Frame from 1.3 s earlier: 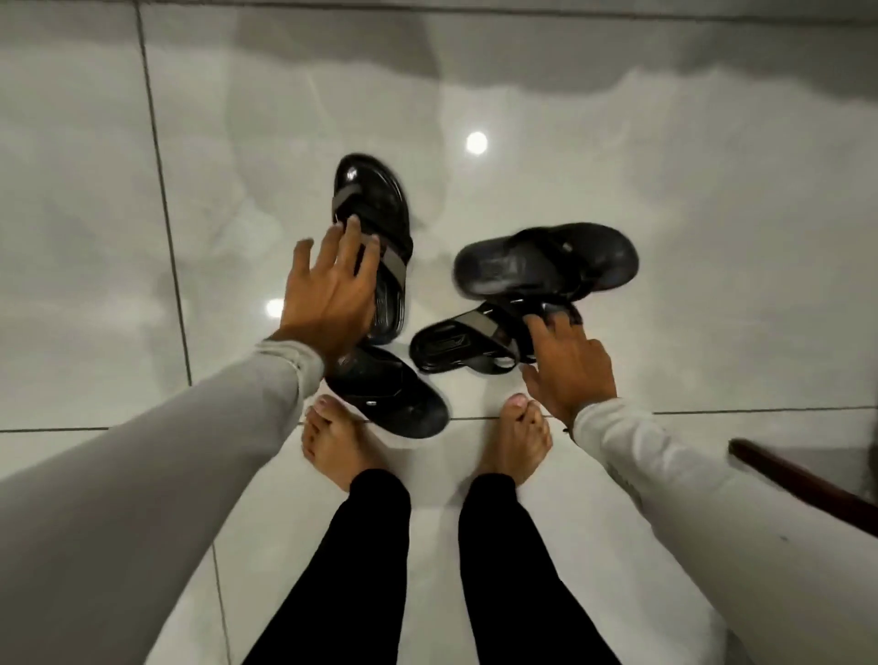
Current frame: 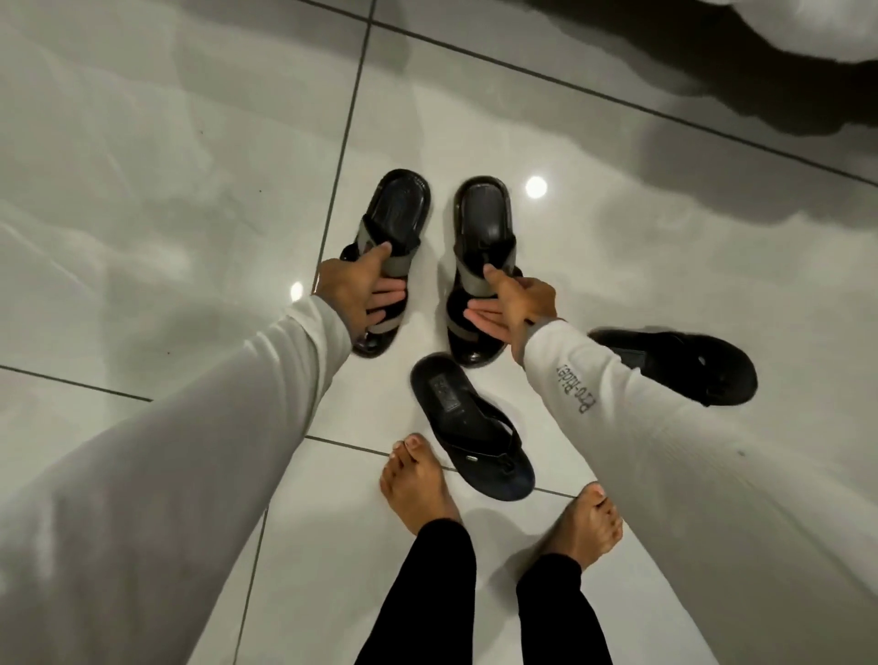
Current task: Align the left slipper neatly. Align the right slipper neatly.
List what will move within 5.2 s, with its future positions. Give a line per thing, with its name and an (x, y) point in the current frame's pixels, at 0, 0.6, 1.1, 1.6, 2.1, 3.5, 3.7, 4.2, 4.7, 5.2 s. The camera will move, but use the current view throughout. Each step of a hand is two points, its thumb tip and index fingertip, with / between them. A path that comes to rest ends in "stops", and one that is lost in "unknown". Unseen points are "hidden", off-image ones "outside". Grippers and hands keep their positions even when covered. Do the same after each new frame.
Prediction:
black sandal with grey straps: (388, 261) (389, 256) (412, 185) stops
black sandal with grey straps: (481, 269) (466, 255) (477, 194) (485, 179) stops
plain black flip-flop: (472, 426) (472, 426) (472, 426) (472, 426) (446, 406) (633, 315) (679, 313) (751, 303) (786, 285) (788, 288)
plain black flip-flop: (675, 366) (675, 366) (675, 366) (675, 366) (669, 368) (738, 343) (789, 338) (868, 321) outside outside
left hand: (393, 245)/(399, 274) (403, 285)/(357, 243) (409, 210)/(376, 166) (441, 280)/(407, 246) (515, 453)/(491, 414) (681, 363)/(711, 316) (730, 358)/(747, 306) (810, 345)/(824, 294) (831, 339)/(849, 286) (801, 340)/(811, 269)
right hand: (484, 269)/(492, 285) (453, 331)/(493, 270) (465, 270)/(492, 206) (544, 321)/(566, 250) (683, 396)/(747, 387) (737, 385)/(744, 356) (787, 380)/(799, 351) (865, 360)/outside outside (876, 335)/outside

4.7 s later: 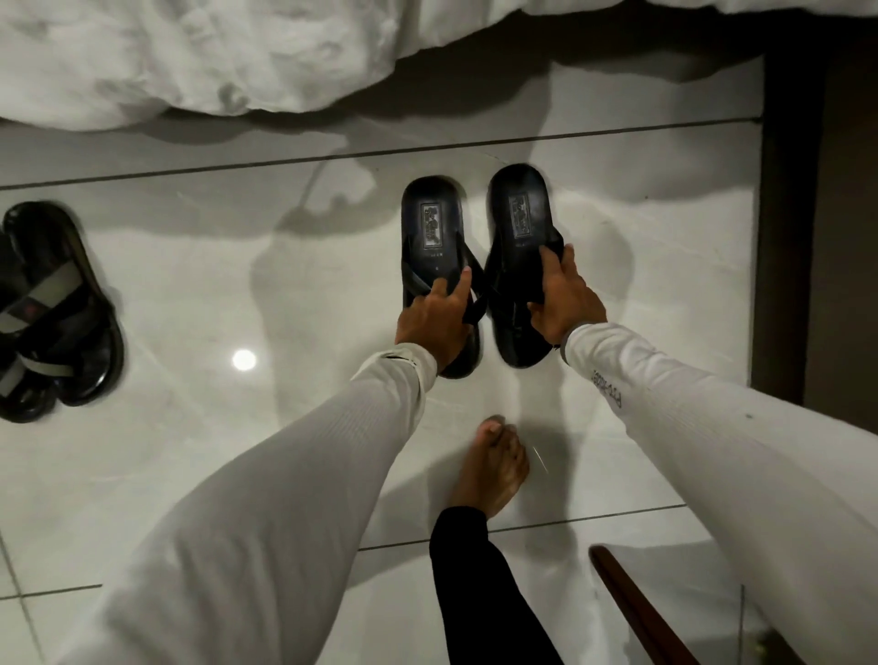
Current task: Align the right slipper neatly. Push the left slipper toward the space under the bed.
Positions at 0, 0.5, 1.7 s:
black sandal with grey straps: (14, 343) (14, 343) (3, 326)
plain black flip-flop: (523, 265) (499, 262) hidden
left hand: (465, 326)/(464, 265) (352, 370)/(328, 296) outside
right hand: (537, 314)/(545, 248) (430, 335)/(453, 260) (61, 365)/(40, 293)

